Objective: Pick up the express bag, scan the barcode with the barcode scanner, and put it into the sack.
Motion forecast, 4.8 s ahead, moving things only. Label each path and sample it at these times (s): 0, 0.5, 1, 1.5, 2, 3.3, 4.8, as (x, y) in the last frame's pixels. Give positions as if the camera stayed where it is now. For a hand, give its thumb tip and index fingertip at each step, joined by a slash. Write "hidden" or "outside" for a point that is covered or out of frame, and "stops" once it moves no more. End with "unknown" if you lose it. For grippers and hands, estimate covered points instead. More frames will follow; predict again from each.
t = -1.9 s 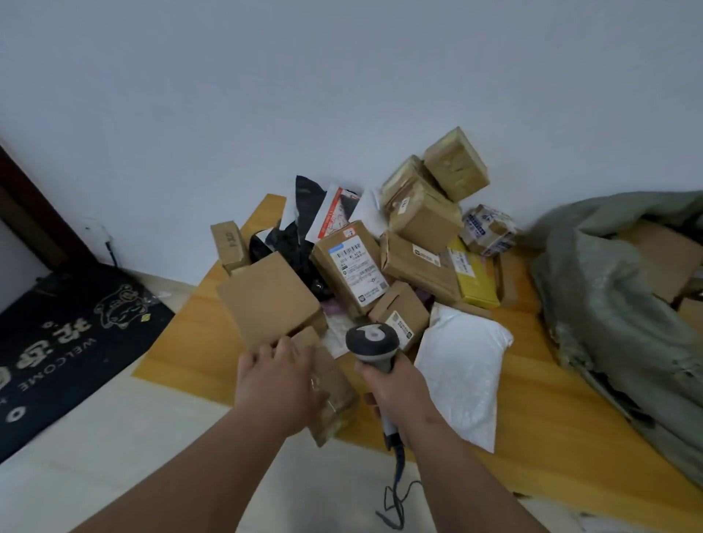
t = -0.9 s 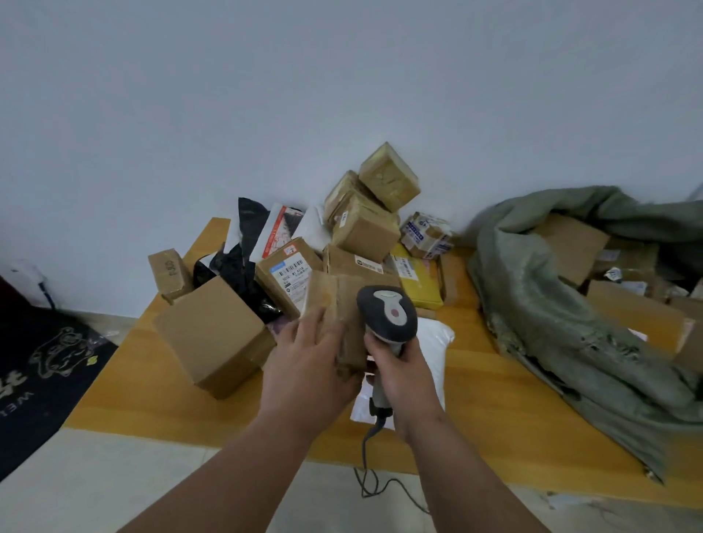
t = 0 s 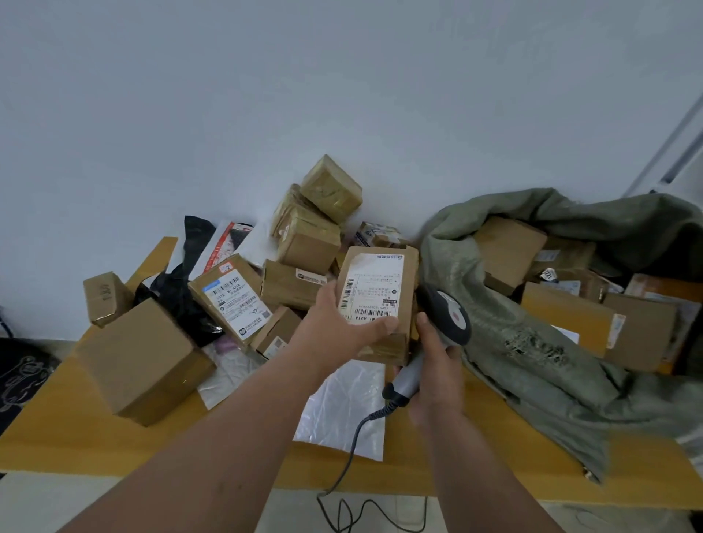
handheld barcode scanner: (435, 333) (460, 332) (460, 318) (452, 322) (447, 318) (687, 284) (540, 267)
taped cardboard box with blue-cornered label: (376, 299) (401, 302) (371, 263) (363, 261) (367, 257) (587, 254) (622, 256)
left hand: (394, 320)/(344, 281) (390, 329)/(365, 293) (380, 298)/(334, 268) (375, 293)/(331, 267) (376, 287)/(335, 262) (614, 245)/(565, 241) (477, 260)/(472, 236)
right hand: (414, 317)/(422, 315) (443, 320)/(448, 314) (442, 322)/(442, 324) (440, 336)/(438, 349) (430, 328)/(431, 339) (664, 272)/(667, 272) (520, 265)/(523, 267)

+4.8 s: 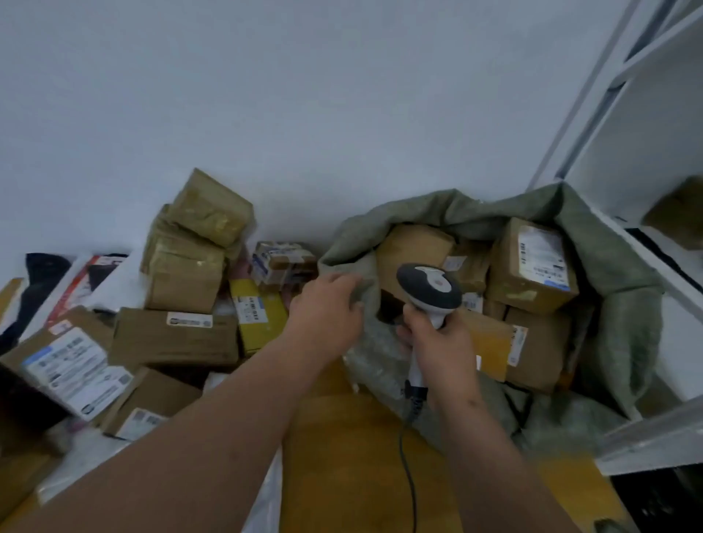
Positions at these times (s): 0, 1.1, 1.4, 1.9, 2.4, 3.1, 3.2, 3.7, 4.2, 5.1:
handheld barcode scanner: (427, 302) (29, 436) outside outside outside (167, 395) (198, 392) (259, 399) (250, 400) (264, 410)
large cardboard box with white label and small sticker: (24, 451) (24, 451) outside (24, 464) outside (120, 375) (133, 373) (211, 374) (212, 380) (237, 380)
left hand: (361, 297)/(359, 265) outside outside outside outside outside outside (45, 432)/(93, 369) (82, 375)/(86, 367) (115, 400)/(117, 349)
right hand: (405, 302)/(411, 302) outside/(19, 444) outside outside outside (118, 388)/(158, 381) (156, 387)/(185, 385) (228, 387)/(242, 384) (217, 385)/(237, 383) (221, 428)/(251, 402)

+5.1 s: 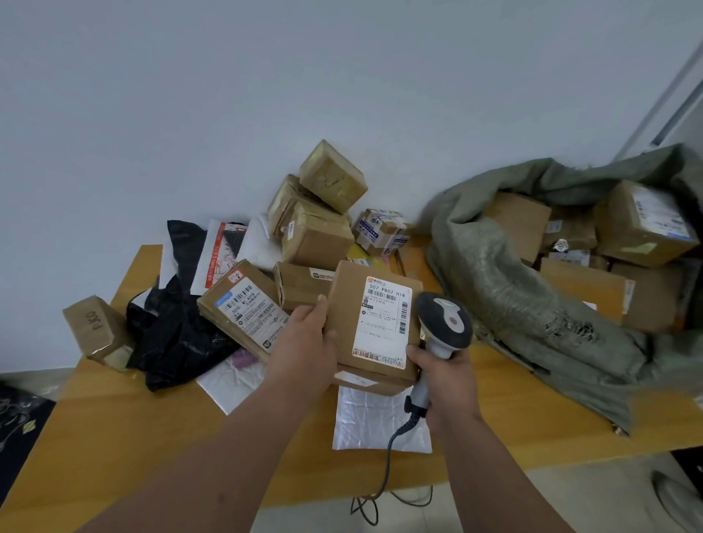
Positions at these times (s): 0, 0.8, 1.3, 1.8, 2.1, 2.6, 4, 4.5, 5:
handheld barcode scanner: (439, 336) (450, 337) (452, 330) (454, 334) (452, 335) (434, 340) (648, 206) (607, 199) (592, 194)
large cardboard box with white label and small sticker: (371, 326) (383, 327) (387, 322) (387, 324) (385, 324) (381, 323) (573, 206) (545, 194) (542, 199)
left hand: (333, 323)/(320, 285) (365, 363)/(363, 314) (377, 361)/(368, 309) (375, 362)/(366, 310) (375, 363)/(366, 312) (366, 360)/(355, 313) (571, 220)/(566, 196) (547, 205)/(539, 189) (510, 213)/(499, 193)
right hand: (406, 351)/(422, 332) (429, 332)/(435, 334) (437, 332)/(432, 344) (440, 338)/(433, 359) (437, 338)/(431, 354) (415, 335)/(419, 330) (631, 198)/(642, 200) (589, 192)/(599, 193) (577, 192)/(579, 191)

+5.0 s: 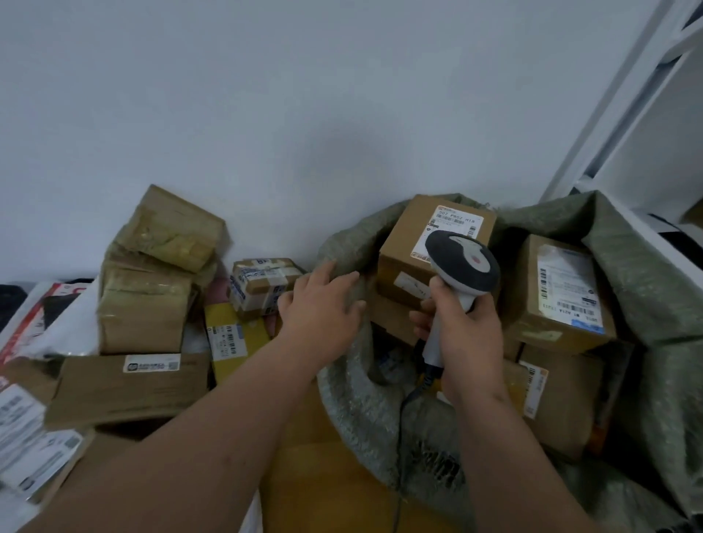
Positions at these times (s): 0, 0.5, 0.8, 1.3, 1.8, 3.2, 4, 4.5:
handheld barcode scanner: (459, 278) (208, 355) (97, 432) (117, 465) (131, 495) (162, 492) (236, 474) (218, 496)
small flat cardboard box with wraparound label: outside outside outside (53, 498) (67, 489) (34, 484) outside outside
left hand: (363, 295)/(358, 262) (150, 377)/(157, 345) (8, 456)/(27, 419) (58, 512)/(69, 471) (87, 496)/(90, 497) (30, 480)/(43, 470) (102, 529)/(127, 473) (74, 503)/(64, 488)
right hand: (435, 277)/(447, 269) (182, 362)/(194, 366) (68, 447)/(81, 448) (87, 478)/(99, 485) (103, 506)/(112, 505) (136, 513)/(139, 516) (202, 467)/(225, 455) (164, 518)/(199, 487)

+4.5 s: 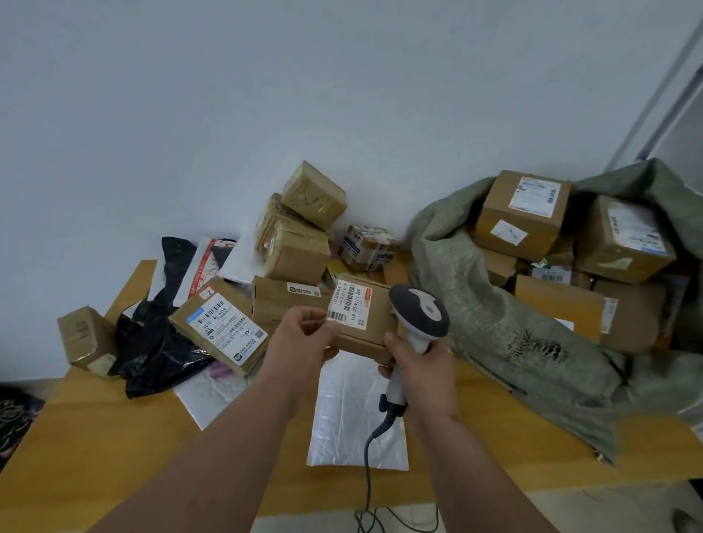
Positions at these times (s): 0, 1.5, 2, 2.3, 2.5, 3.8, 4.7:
handheld barcode scanner: (416, 325) (442, 324) (590, 283) (587, 297) (566, 308) (553, 264) (320, 314)
small flat cardboard box with wraparound label: (361, 316) (391, 281) (546, 235) (547, 256) (529, 270) (499, 278) (499, 278)
left hand: (334, 320)/(326, 312) (370, 290)/(372, 272) (510, 258)/(518, 236) (516, 272)/(526, 248) (497, 285)/(513, 257) (454, 286)/(463, 267) (247, 341)/(238, 317)
right hand: (387, 334)/(397, 326) (423, 333)/(425, 333) (567, 282)/(572, 279) (571, 292)/(572, 290) (552, 302)/(555, 301) (532, 265)/(541, 266) (304, 321)/(313, 325)

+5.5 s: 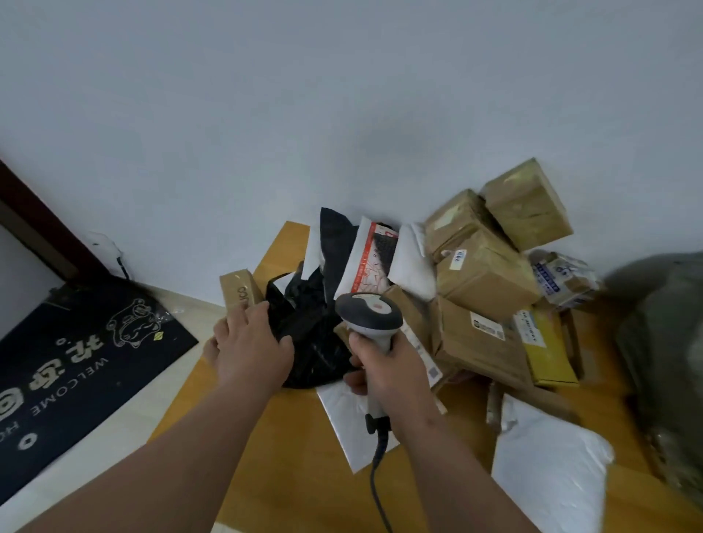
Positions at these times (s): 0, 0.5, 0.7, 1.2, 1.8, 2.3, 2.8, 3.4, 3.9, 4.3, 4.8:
handheld barcode scanner: (370, 327) (282, 300) (269, 300) (291, 281) (504, 337) (675, 447) outside (686, 457) (695, 450) outside outside
small taped cardboard box with printed letters: (242, 295) (257, 310) (260, 310) (279, 269) (425, 279) (490, 304) (509, 319) (515, 314) (530, 318) (655, 328) outside
left hand: (283, 333)/(263, 298) (257, 329)/(225, 294) (253, 333)/(230, 300) (253, 285)/(264, 273) (395, 314)/(384, 280) (513, 371)/(488, 325) (556, 399)/(523, 349) (539, 372)/(517, 330) (549, 361)/(527, 318) outside/(679, 328) outside
right hand: (352, 336)/(356, 339) (266, 305)/(282, 301) (249, 302)/(273, 296) (263, 279)/(288, 273) (464, 324)/(482, 319) (640, 437)/(626, 431) (672, 489)/(670, 507) (649, 459)/(648, 472) (659, 446)/(652, 451) outside outside

